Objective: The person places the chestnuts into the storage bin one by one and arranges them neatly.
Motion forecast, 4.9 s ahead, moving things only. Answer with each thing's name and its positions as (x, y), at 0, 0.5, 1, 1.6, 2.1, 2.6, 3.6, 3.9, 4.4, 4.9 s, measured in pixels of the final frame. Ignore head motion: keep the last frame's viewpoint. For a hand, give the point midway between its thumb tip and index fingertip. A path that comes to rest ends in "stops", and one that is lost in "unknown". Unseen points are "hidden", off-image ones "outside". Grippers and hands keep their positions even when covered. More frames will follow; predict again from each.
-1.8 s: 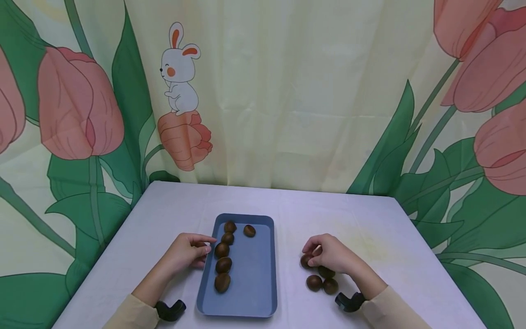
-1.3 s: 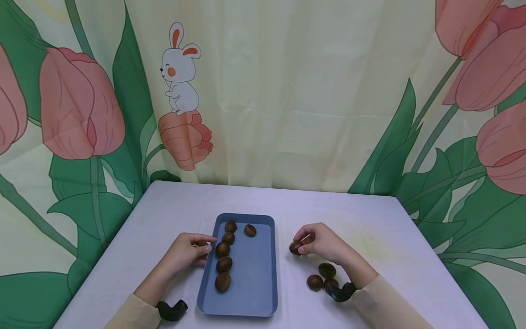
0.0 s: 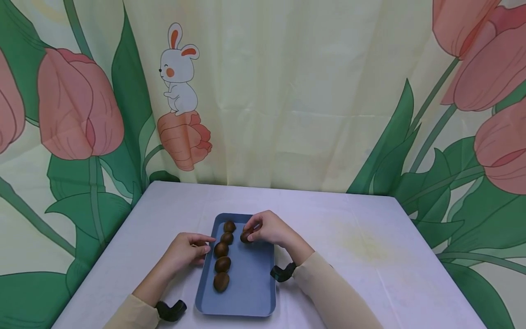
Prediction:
brown chestnut: (326, 270) (326, 270) (326, 270) (326, 270) (326, 270) (326, 270) (326, 270) (325, 272) (320, 271) (311, 264)
right hand: (248, 236) (247, 239) (248, 239) (255, 233) (265, 231) (287, 239) (322, 261) (325, 268) (321, 271) (312, 264)

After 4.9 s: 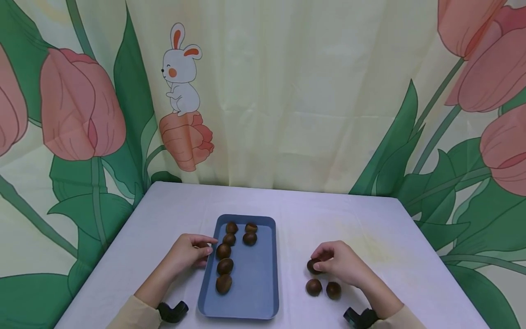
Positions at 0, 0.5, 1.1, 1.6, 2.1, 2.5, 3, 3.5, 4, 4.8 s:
brown chestnut: (315, 266) (291, 255) (263, 249) (252, 252) stops
right hand: (315, 266) (291, 254) (262, 250) (251, 252) (250, 255) (252, 254) (254, 251) (256, 248) (267, 245) (306, 259)

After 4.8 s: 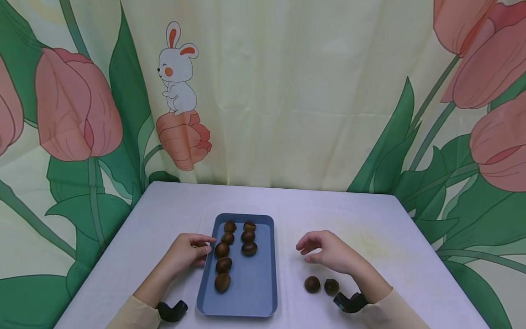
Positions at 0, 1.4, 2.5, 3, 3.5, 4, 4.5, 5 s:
brown chestnut: (311, 284) (310, 283) (288, 260) (268, 258) (256, 259) (250, 264) stops
right hand: (304, 257) (311, 284) (289, 262) (270, 259) (256, 260) (251, 266) (251, 269) (250, 265)

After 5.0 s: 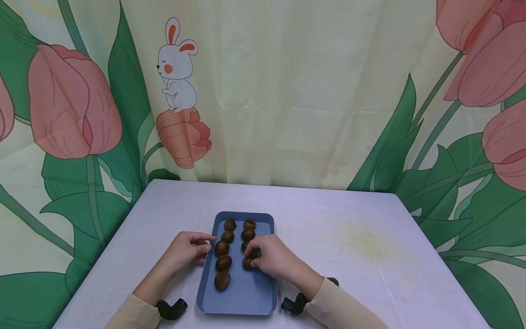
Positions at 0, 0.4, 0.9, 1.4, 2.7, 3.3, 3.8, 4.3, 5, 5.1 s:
brown chestnut: (332, 283) (332, 283) (332, 283) (332, 283) (332, 283) (330, 287) (327, 290) (318, 280) (286, 272) (281, 271)
right hand: (250, 264) (250, 262) (252, 257) (263, 255) (323, 265) (333, 282) (327, 289) (319, 281) (287, 273) (281, 272)

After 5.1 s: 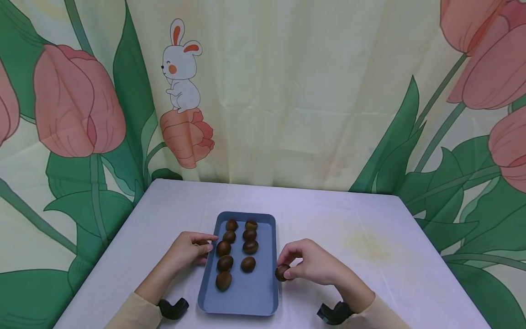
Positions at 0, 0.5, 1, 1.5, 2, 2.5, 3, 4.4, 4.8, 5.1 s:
brown chestnut: (283, 272) (258, 274) (246, 278) stops
right hand: (283, 273) (258, 276) (245, 279) (244, 280) (247, 278) (251, 276) (251, 275) (243, 297) (242, 292) (243, 289)

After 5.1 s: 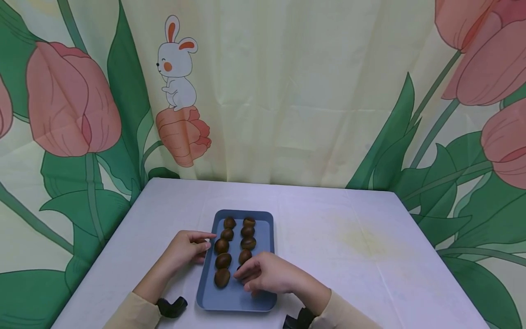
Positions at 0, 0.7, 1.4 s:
left hand: (215, 243) (212, 238) (201, 219)
right hand: (242, 286) (243, 272) (271, 233)

